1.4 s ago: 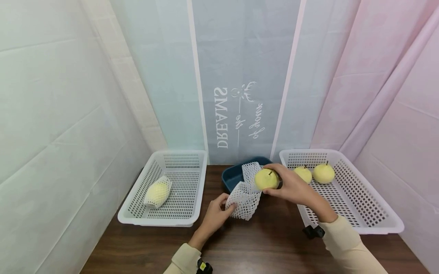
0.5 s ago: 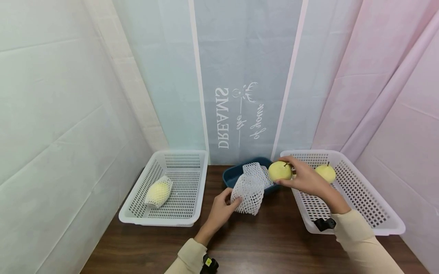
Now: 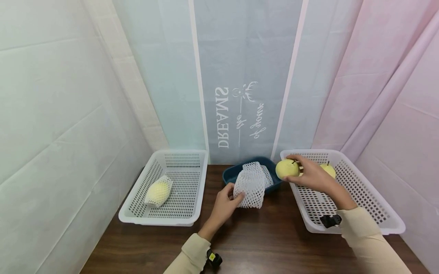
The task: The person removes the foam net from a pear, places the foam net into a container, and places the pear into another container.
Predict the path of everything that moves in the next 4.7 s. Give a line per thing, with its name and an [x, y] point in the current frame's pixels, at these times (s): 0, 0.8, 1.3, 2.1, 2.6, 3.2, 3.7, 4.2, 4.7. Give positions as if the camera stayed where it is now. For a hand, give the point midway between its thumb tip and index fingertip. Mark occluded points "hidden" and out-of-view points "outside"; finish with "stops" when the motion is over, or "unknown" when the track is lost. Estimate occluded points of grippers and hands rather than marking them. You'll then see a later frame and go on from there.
yellow pear: [287, 170] [297, 169] [301, 172] [303, 178] [304, 183] [304, 186] [305, 190] stops
white foam net: [250, 189] [251, 180] [252, 176] [255, 171] [257, 172] [259, 172] stops
left hand: [247, 193] [249, 185] [249, 179] [254, 174] [255, 173] [257, 174] [257, 171] [269, 182] [272, 184]
right hand: [290, 170] [300, 168] [305, 170] [306, 179] [307, 183] [308, 188] stops

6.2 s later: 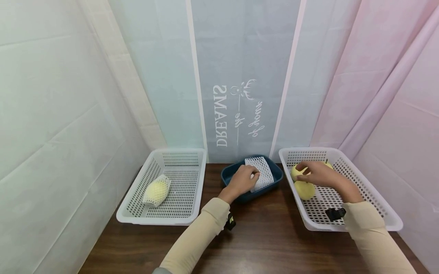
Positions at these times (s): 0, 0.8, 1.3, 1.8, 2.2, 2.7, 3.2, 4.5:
left hand: [264, 175] [262, 173] [260, 171] [253, 169] [248, 167] [241, 165] [234, 163] [211, 160]
right hand: [301, 176] [287, 173] [279, 172] [268, 174] [259, 174] [249, 176] [240, 176] [218, 180]

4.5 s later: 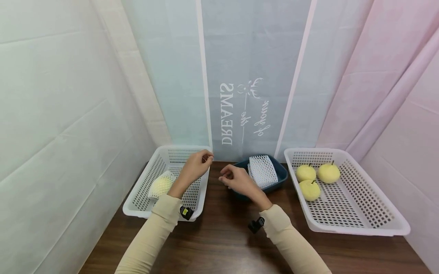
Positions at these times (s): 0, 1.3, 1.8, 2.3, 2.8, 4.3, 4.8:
yellow pear: [161, 186] [161, 186] [161, 186] [161, 186] [163, 188] [170, 185] [176, 180]
white foam net: [160, 187] [160, 187] [160, 187] [160, 187] [163, 190] [169, 187] [175, 183]
left hand: [216, 158] [189, 159] [181, 162] [179, 172] [175, 179] [180, 176] [185, 171]
right hand: [222, 178] [212, 179] [210, 181] stops

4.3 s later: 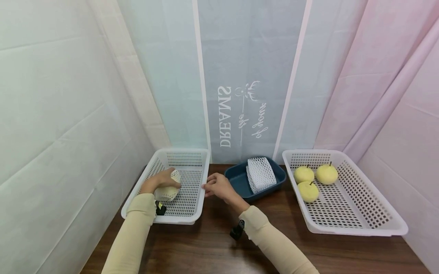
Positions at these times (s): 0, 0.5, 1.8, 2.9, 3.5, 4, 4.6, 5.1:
yellow pear: [168, 188] [174, 183] [191, 170] [204, 169] [209, 168] [214, 168] [220, 168] [226, 169]
white foam net: [167, 190] [173, 185] [191, 171] [204, 170] [210, 170] [214, 170] [220, 169] [226, 170]
left hand: [179, 179] [184, 174] [202, 163] [215, 162] [219, 161] [220, 162] [226, 164] [231, 166]
right hand: [206, 185] [207, 185] [207, 185] [211, 174] [216, 173] [222, 172] [230, 171] [235, 171]

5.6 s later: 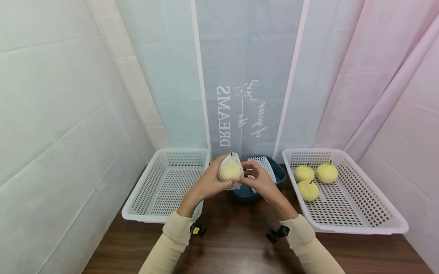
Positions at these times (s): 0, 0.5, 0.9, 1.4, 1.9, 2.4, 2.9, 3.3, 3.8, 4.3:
yellow pear: [230, 170] [234, 173] [237, 176] [240, 181] [241, 188] [243, 196] [243, 204] [243, 209] [242, 212] [242, 213]
white foam net: [230, 171] [234, 174] [237, 177] [240, 182] [241, 189] [243, 196] [243, 205] [243, 209] [242, 212] [242, 213]
left hand: [236, 167] [239, 171] [242, 174] [246, 181] [247, 188] [249, 196] [248, 204] [248, 209] [248, 214] [248, 214]
right hand: [242, 172] [246, 175] [249, 177] [253, 183] [253, 190] [255, 198] [254, 205] [254, 212] [252, 216] [252, 215]

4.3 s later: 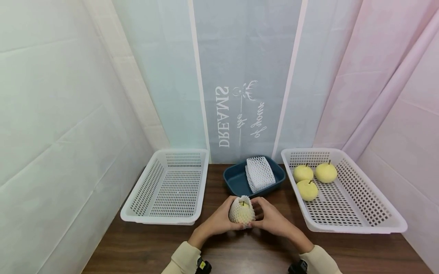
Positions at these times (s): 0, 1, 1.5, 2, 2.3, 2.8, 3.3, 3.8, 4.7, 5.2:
yellow pear: [241, 213] [242, 215] [242, 216] [242, 216] [242, 216] [242, 217] [243, 216] [244, 213] [250, 204] [252, 201]
right hand: [252, 216] [245, 204] [247, 211] [246, 216] [247, 216] [247, 217] [247, 217] [247, 214] [250, 206] [250, 203]

